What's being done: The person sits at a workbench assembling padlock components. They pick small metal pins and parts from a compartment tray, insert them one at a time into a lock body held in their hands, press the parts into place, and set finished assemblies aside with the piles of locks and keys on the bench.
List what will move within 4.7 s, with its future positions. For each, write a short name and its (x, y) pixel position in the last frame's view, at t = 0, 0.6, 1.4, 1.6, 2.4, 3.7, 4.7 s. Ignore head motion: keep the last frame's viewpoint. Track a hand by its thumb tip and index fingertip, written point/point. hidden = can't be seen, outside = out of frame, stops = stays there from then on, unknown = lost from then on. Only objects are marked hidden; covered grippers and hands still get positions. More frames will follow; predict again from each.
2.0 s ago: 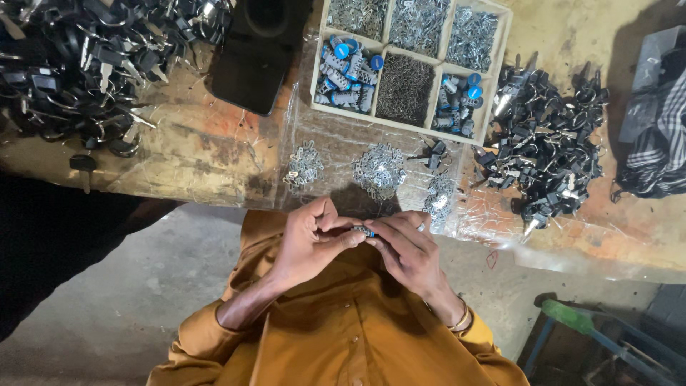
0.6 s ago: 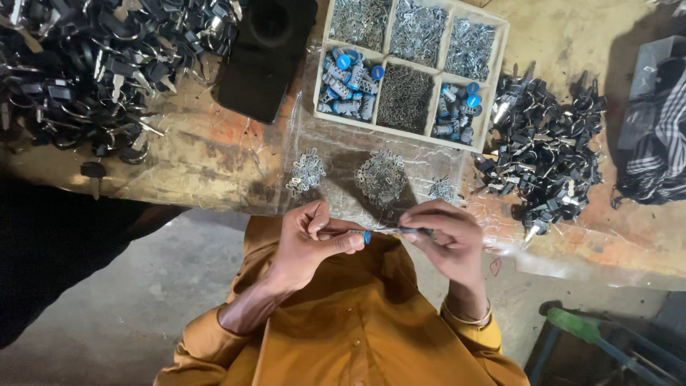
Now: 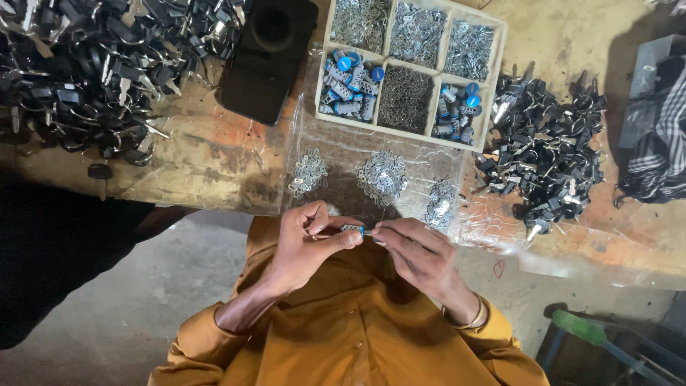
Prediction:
blue-capped lock cylinder: (354, 229) (352, 240) (355, 245) (353, 243) (369, 243) (366, 241) (352, 249)
black-headed keys on ring: (379, 234) (380, 242) (380, 247) (380, 246) (389, 249) (382, 249) (371, 251)
left hand: (354, 235)/(317, 234) (347, 241)/(309, 239) (347, 249)/(345, 235) (343, 242)/(312, 243) (358, 251)/(360, 223) (355, 248)/(355, 225) (350, 254)/(339, 252)
right hand: (386, 238)/(380, 231) (390, 242)/(379, 236) (381, 246)/(379, 237) (381, 247)/(379, 237) (372, 249)/(366, 235) (362, 248)/(355, 237) (376, 258)/(366, 249)

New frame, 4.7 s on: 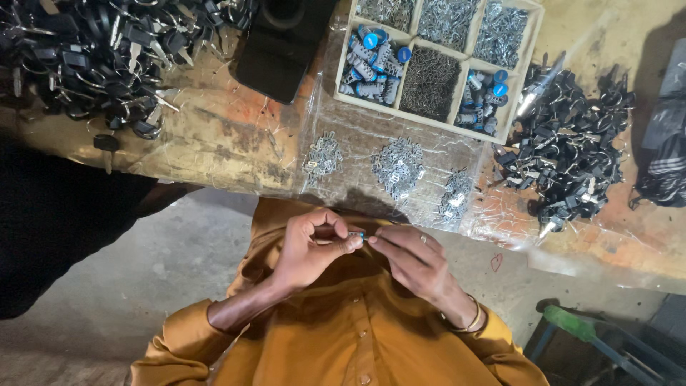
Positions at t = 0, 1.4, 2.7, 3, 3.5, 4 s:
blue-capped lock cylinder: (357, 236) (355, 193) (368, 190) (366, 189) (364, 206) (358, 219)
black-headed keys on ring: (377, 239) (399, 212) (379, 207) (381, 206) (391, 209) (407, 215)
left hand: (355, 241)/(344, 238) (349, 204)/(352, 188) (354, 206)/(354, 200) (361, 206)/(357, 189) (360, 216)/(359, 194) (353, 220)/(355, 212)
right hand: (381, 246)/(372, 237) (390, 217)/(392, 204) (378, 210)/(370, 199) (377, 205)/(375, 196) (378, 215)/(379, 198) (397, 223)/(404, 207)

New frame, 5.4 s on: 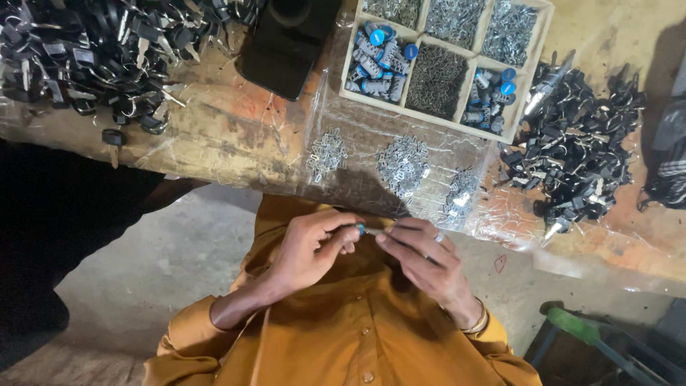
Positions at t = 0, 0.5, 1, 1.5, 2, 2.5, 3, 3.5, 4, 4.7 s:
blue-capped lock cylinder: (356, 229) (365, 232) (368, 235) (369, 240) (370, 241) (369, 224) (362, 202) (373, 196) (383, 193) (387, 191)
black-headed keys on ring: (387, 233) (388, 234) (390, 239) (391, 243) (390, 244) (391, 232) (403, 218) (401, 215) (391, 208) (392, 203)
left hand: (353, 232)/(359, 226) (363, 239)/(368, 222) (364, 243)/(372, 227) (364, 246)/(373, 230) (363, 247)/(371, 231) (362, 230)/(363, 214) (358, 210)/(356, 197) (370, 209)/(366, 193) (372, 209)/(373, 202) (370, 211)/(371, 199)
right hand: (400, 248)/(389, 237) (375, 241)/(374, 218) (378, 242)/(377, 225) (380, 245)/(377, 230) (379, 244)/(378, 233) (374, 232)/(377, 214) (391, 217)/(394, 205) (385, 209)/(389, 199) (393, 206)/(390, 202) (395, 202)/(387, 195)

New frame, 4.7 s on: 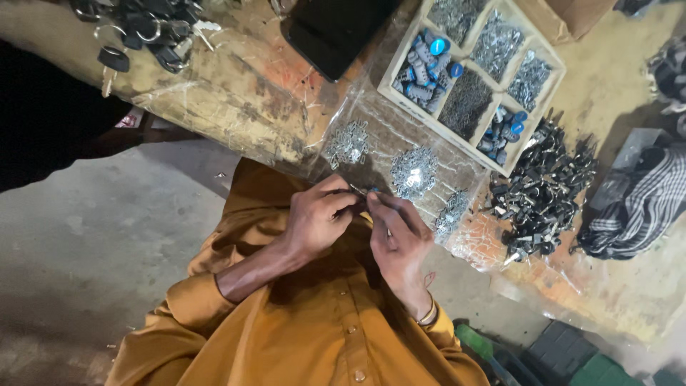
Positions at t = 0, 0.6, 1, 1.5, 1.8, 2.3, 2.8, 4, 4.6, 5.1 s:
blue-capped lock cylinder: (371, 193) (372, 192) (374, 193) (371, 192) (370, 191) (367, 204) (358, 228) (350, 226) hidden hidden
black-headed keys on ring: (376, 206) (376, 206) (391, 216) (377, 207) (384, 214) (396, 212) (380, 234) (373, 231) hidden hidden
left hand: (349, 209)/(355, 198) (360, 205)/(362, 194) (363, 206)/(363, 193) (355, 207)/(358, 198) (358, 206)/(362, 191) (358, 212)/(363, 194) (351, 228)/(352, 220) (345, 226)/(350, 217) (338, 229)/(333, 216) (342, 198)/(337, 184)
right hand: (378, 205)/(375, 197) (373, 206)/(375, 199) (380, 206)/(389, 198) (379, 206)/(378, 198) (378, 205)/(379, 197) (386, 212)/(386, 200) (360, 235)/(365, 216) (361, 234)/(366, 219) (528, 82)/(522, 65) (466, 197)/(473, 187)

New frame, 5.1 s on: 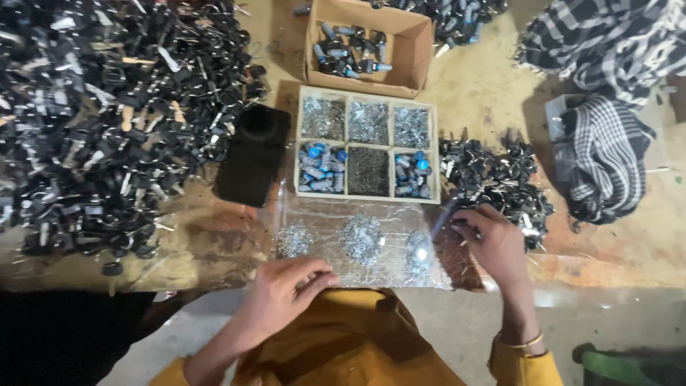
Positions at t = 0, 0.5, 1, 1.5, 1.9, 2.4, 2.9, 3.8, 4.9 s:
blue-capped lock cylinder: hidden hidden hidden hidden hidden (362, 169) (368, 178) (371, 177) (375, 181)
black-headed keys on ring: hidden hidden (487, 214) (433, 229) (405, 215) stops
left hand: (333, 282)/(324, 272) (394, 196)/(390, 186) (401, 201)/(388, 185) (401, 195)/(394, 185) (404, 196)/(398, 183) (362, 179)/(365, 160) (364, 187)/(368, 170) (367, 188)/(364, 168) (372, 194)/(367, 179)
right hand: (458, 225)/(458, 214) (475, 213)/(479, 205) (478, 210)/(485, 204) (431, 231)/(441, 224) (406, 221)/(414, 215) (395, 194)/(395, 182) (385, 180)/(384, 171) (389, 177)/(394, 170) (391, 179)/(393, 171)

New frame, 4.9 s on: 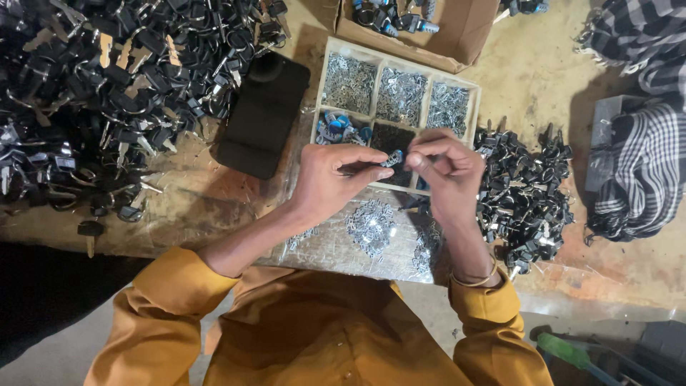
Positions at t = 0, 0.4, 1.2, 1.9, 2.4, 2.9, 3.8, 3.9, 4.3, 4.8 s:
right hand: (408, 158)/(413, 150) (396, 166)/(394, 157) (402, 165)/(401, 157) (400, 163)/(401, 155) (402, 159)/(404, 155) stops

